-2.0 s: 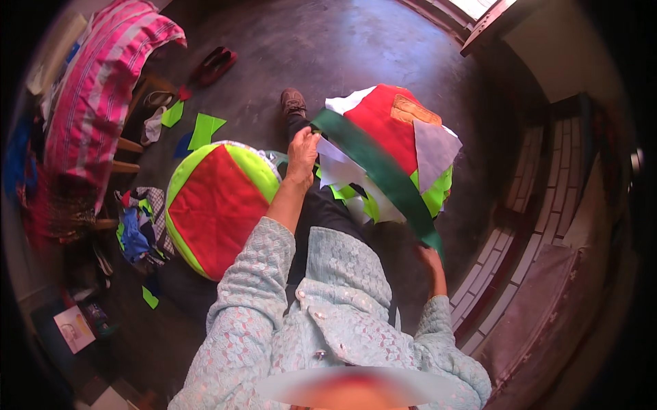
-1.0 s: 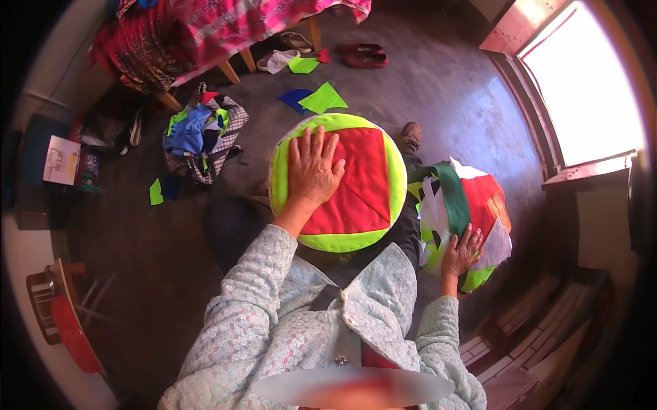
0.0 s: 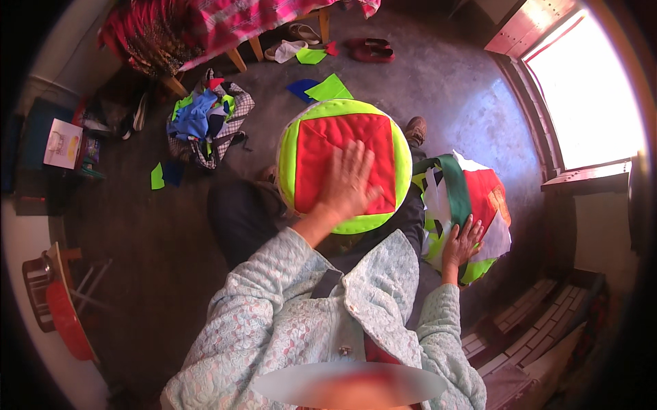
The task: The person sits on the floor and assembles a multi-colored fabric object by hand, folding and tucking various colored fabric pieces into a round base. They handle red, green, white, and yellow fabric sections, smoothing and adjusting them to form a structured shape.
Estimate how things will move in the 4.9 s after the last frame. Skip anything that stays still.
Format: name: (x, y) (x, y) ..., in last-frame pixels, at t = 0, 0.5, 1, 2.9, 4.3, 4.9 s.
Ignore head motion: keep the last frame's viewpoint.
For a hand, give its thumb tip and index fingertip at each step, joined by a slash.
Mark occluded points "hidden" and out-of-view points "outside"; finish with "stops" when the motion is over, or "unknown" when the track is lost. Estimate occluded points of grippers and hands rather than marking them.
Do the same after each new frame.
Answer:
left hand: (380, 187)/(372, 152) (405, 212)/(411, 184) (337, 129)/(334, 106) (262, 161)/(281, 158) (274, 166)/(271, 160) (305, 178)/(285, 152)

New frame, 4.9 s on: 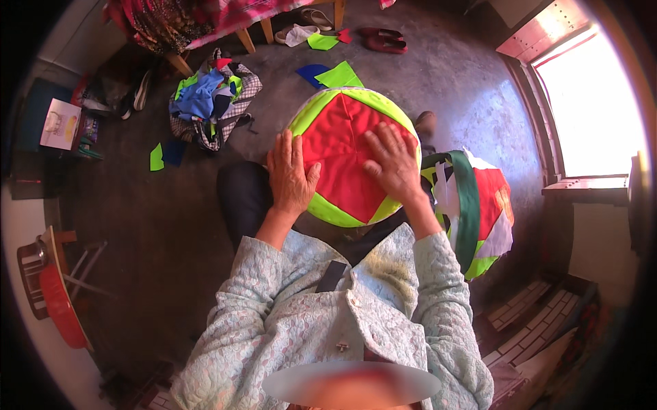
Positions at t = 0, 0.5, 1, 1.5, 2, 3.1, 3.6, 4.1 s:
left hand: (318, 164)/(299, 136) (341, 145)/(323, 110) (371, 130)/(362, 95) (395, 120)/(385, 91) (374, 124)/(369, 100) (320, 125)/(309, 104) stops
right hand: (363, 164)/(369, 132) (397, 136)/(406, 115) (370, 180)/(381, 150) (370, 182)/(382, 151) (373, 178)/(383, 148) (345, 130)/(342, 101) (424, 138)/(422, 122) (381, 167)/(385, 139)

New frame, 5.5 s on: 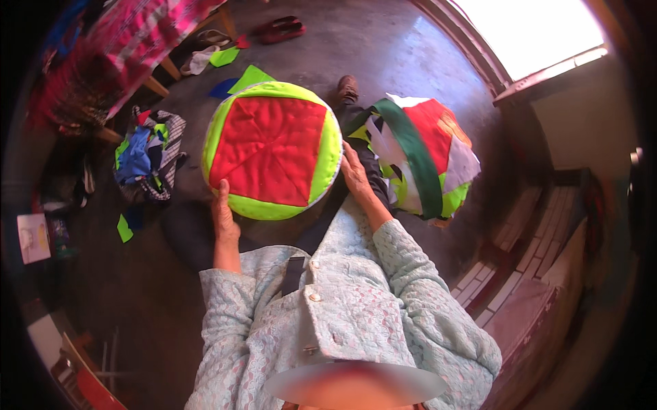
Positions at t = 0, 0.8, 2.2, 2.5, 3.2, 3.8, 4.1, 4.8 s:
left hand: (222, 182)/(227, 175) (229, 165)/(230, 156) (223, 179)/(196, 175) (248, 176)/(228, 158) (248, 177)/(229, 158) (255, 180)/(231, 161) (278, 177)/(249, 152) (306, 139)/(281, 108)
right hand: (337, 157)/(341, 141) (350, 153)/(351, 140) (318, 128)/(319, 101) (334, 124)/(337, 101) (286, 192)/(272, 162) (309, 139)/(311, 110) (309, 141)/(313, 109) (339, 156)/(345, 129)

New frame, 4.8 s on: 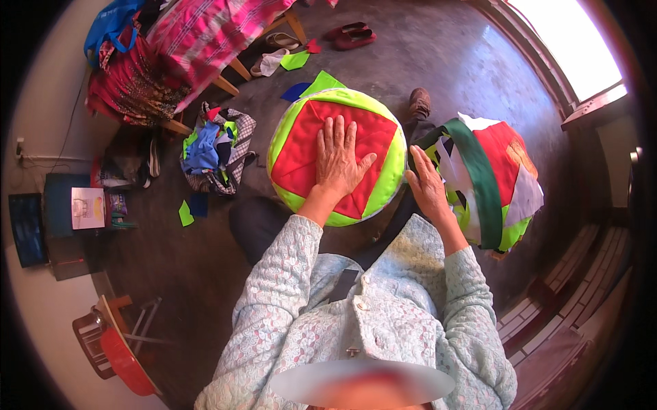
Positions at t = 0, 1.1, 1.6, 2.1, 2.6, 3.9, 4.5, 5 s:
dark green fabric strip: (483, 176) (483, 176) (483, 176) (483, 176) (483, 176) (478, 168) (509, 159) (414, 180)
left hand: (375, 155)/(351, 121) (387, 123)/(364, 90) (316, 125)/(301, 102) (270, 147)/(280, 148) (275, 171)/(286, 166) (318, 181)/(309, 157) (319, 181)/(311, 157) (327, 183)/(312, 157)
right hand: (406, 175)/(413, 148) (416, 198)/(426, 174) (418, 195)/(427, 171) (420, 194)/(428, 170) unknown

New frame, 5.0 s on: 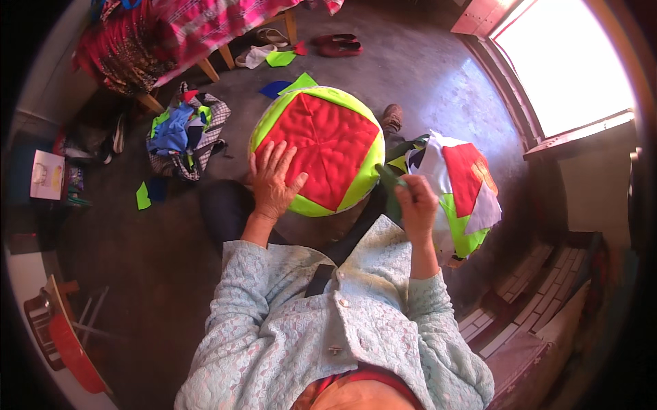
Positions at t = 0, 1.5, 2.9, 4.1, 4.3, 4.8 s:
dark green fabric strip: (392, 179) (327, 202) (322, 112) (311, 109) stops
left hand: (304, 175)/(294, 148) (257, 203)/(258, 193) (251, 122)/(250, 118) (272, 139)/(265, 115) (271, 141)/(265, 117) (263, 139)/(257, 115)
right hand: (396, 186)/(400, 182) (396, 210)/(395, 201) (404, 89)/(414, 98) (330, 132)/(339, 99) (338, 140)/(349, 108) (432, 189)/(449, 175)

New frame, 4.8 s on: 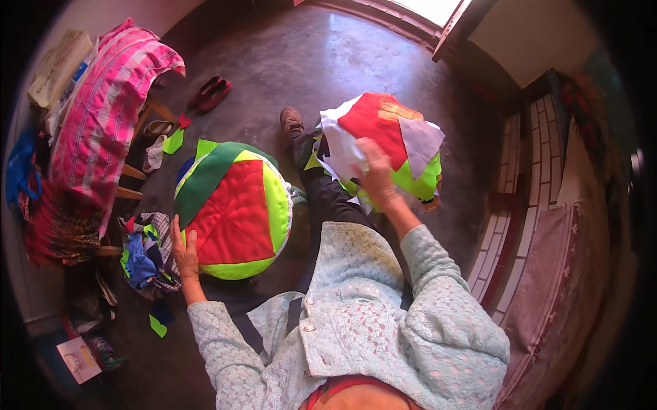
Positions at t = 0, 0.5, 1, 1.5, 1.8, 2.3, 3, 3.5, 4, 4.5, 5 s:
round red and neon-yellow cushion: (233, 210) (231, 214) (230, 217) (222, 228) (225, 218) (225, 218) (225, 218) (234, 211) (233, 211) (233, 212) (229, 216)
pale lilac fabric piece: (420, 142) (421, 135) (413, 115) (202, 206) (207, 237) (207, 244) (210, 242) (217, 244) stops
red fabric piece with gold print: (381, 124) (381, 124) (381, 124) (381, 124) (381, 124) (381, 124) (381, 124) (381, 124) (383, 122) (385, 119) (414, 107)
left hand: (193, 231)/(176, 215) (192, 234)/(176, 219) (201, 228)/(180, 213) (171, 230)/(184, 218) (174, 227)/(188, 224) (186, 228)/(187, 227) (176, 232)/(162, 231) (213, 236)/(194, 218) stops
right hand: (353, 165)/(358, 142) (407, 149)/(413, 136) (421, 125)/(415, 123) (236, 184)/(216, 185) (237, 225)/(229, 228) (230, 254)/(235, 259) (263, 266)/(273, 276) (337, 186)/(331, 191) (374, 147)/(383, 125) (376, 131)/(377, 126) (448, 108)/(437, 102)

